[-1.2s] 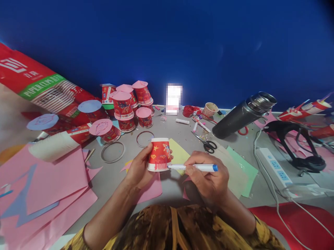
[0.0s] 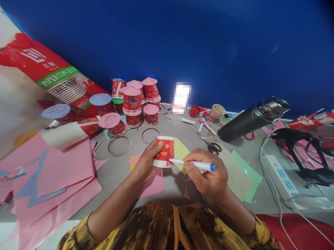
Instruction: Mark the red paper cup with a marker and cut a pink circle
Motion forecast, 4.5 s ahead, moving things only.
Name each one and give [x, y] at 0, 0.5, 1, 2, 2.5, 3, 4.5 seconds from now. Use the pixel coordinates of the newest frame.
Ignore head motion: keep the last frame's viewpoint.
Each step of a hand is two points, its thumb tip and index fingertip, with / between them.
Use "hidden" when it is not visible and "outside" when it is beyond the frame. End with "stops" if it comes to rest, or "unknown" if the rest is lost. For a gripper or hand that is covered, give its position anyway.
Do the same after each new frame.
white marker with blue end: [192, 164] [193, 162] [191, 162] [194, 159] [196, 161] [197, 161] [201, 160]
right hand: [186, 161]/[183, 167] [187, 160]/[183, 165] [186, 159]/[183, 165] [190, 156]/[187, 160] [191, 157]/[188, 161] [192, 157]/[189, 161] [196, 157]/[192, 160]

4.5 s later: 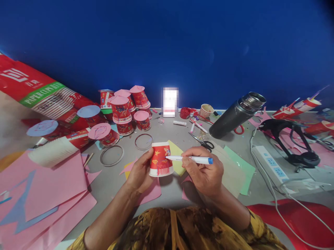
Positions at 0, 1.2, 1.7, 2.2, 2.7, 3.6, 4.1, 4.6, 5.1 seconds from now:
right hand: [184, 157]/[180, 160] [187, 157]/[183, 163] [187, 158]/[183, 164] [187, 159]/[184, 166] [185, 161]/[184, 167] [186, 155]/[186, 159] [184, 158]/[183, 163] stops

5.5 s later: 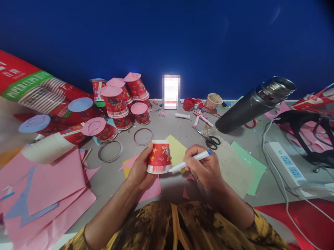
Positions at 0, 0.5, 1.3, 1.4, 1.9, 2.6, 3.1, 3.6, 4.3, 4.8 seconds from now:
red paper cup: [160, 156] [160, 153] [159, 154] [159, 154] [158, 153] [158, 154] [159, 154] [159, 154] [159, 146] [160, 148]
white marker with blue end: [189, 162] [190, 149] [182, 165] [181, 165] [180, 168] [181, 167] [181, 164] [181, 167] [196, 139] [195, 136]
left hand: [155, 143]/[163, 145] [157, 140]/[162, 145] [161, 144]/[159, 146] [161, 144]/[160, 146] [161, 144]/[159, 145] [162, 145]/[161, 144] [162, 145]/[161, 144] [162, 145]/[160, 144] [148, 137]/[164, 138] [150, 156]/[155, 130]
right hand: [182, 159]/[186, 165] [189, 140]/[192, 148] [175, 163]/[175, 168] [174, 164]/[174, 167] [174, 165]/[174, 171] [174, 164]/[175, 172] [174, 162]/[174, 167] [173, 165]/[174, 171] [196, 132]/[194, 138] [191, 137]/[189, 130]

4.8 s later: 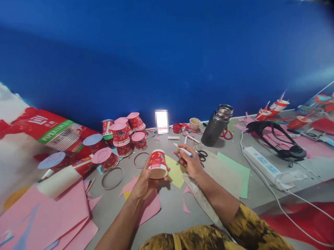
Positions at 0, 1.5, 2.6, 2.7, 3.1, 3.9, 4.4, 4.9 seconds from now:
white marker with blue end: [184, 150] [173, 150] [172, 154] [173, 155] [177, 149] [176, 158] stops
left hand: [150, 168]/[153, 151] [165, 172]/[157, 150] [165, 173]/[156, 149] [164, 173]/[156, 150] [156, 171]/[155, 151] stops
right hand: [179, 150]/[179, 147] [174, 156]/[169, 154] [173, 163]/[170, 162] [173, 164]/[170, 163] [178, 154]/[175, 152] [175, 162]/[174, 164] stops

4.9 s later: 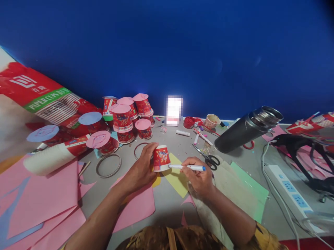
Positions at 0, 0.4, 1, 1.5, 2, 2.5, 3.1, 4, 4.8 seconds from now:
white marker with blue end: [187, 167] [191, 159] [183, 171] [184, 174] [184, 173] [180, 165] [171, 181] stops
white marker with red tip: [205, 139] [205, 139] [205, 139] [205, 139] [205, 139] [205, 139] [195, 135] [193, 169] [184, 178]
left hand: [159, 168]/[160, 145] [158, 169]/[160, 145] [168, 177]/[164, 146] [158, 171]/[162, 146] [156, 173]/[164, 148] [153, 161]/[152, 140] [156, 160]/[152, 141] [163, 169]/[160, 144] [161, 172]/[163, 147]
right hand: [184, 167]/[182, 170] [186, 162]/[182, 160] [178, 170]/[174, 171] [183, 174]/[177, 171] [181, 171]/[178, 171] [182, 161]/[182, 156] [200, 142]/[199, 142] [189, 166]/[187, 170] [179, 176]/[175, 178]

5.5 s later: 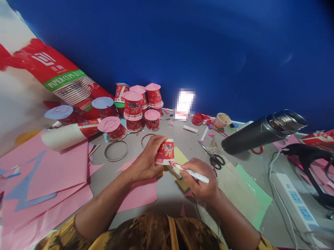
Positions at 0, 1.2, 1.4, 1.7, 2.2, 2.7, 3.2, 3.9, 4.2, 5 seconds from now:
white marker with red tip: [190, 172] [191, 172] [193, 172] [193, 172] [193, 172] [193, 172] [193, 173] [195, 171] [192, 173] [203, 165]
right hand: [182, 170]/[179, 171] [184, 168]/[181, 171] [186, 168]/[183, 171] [186, 168]/[183, 171] [186, 168]/[183, 172] [187, 168]/[183, 172] [186, 169]/[183, 174] [188, 168]/[185, 172] [185, 169]/[183, 174] [195, 163]/[193, 163]

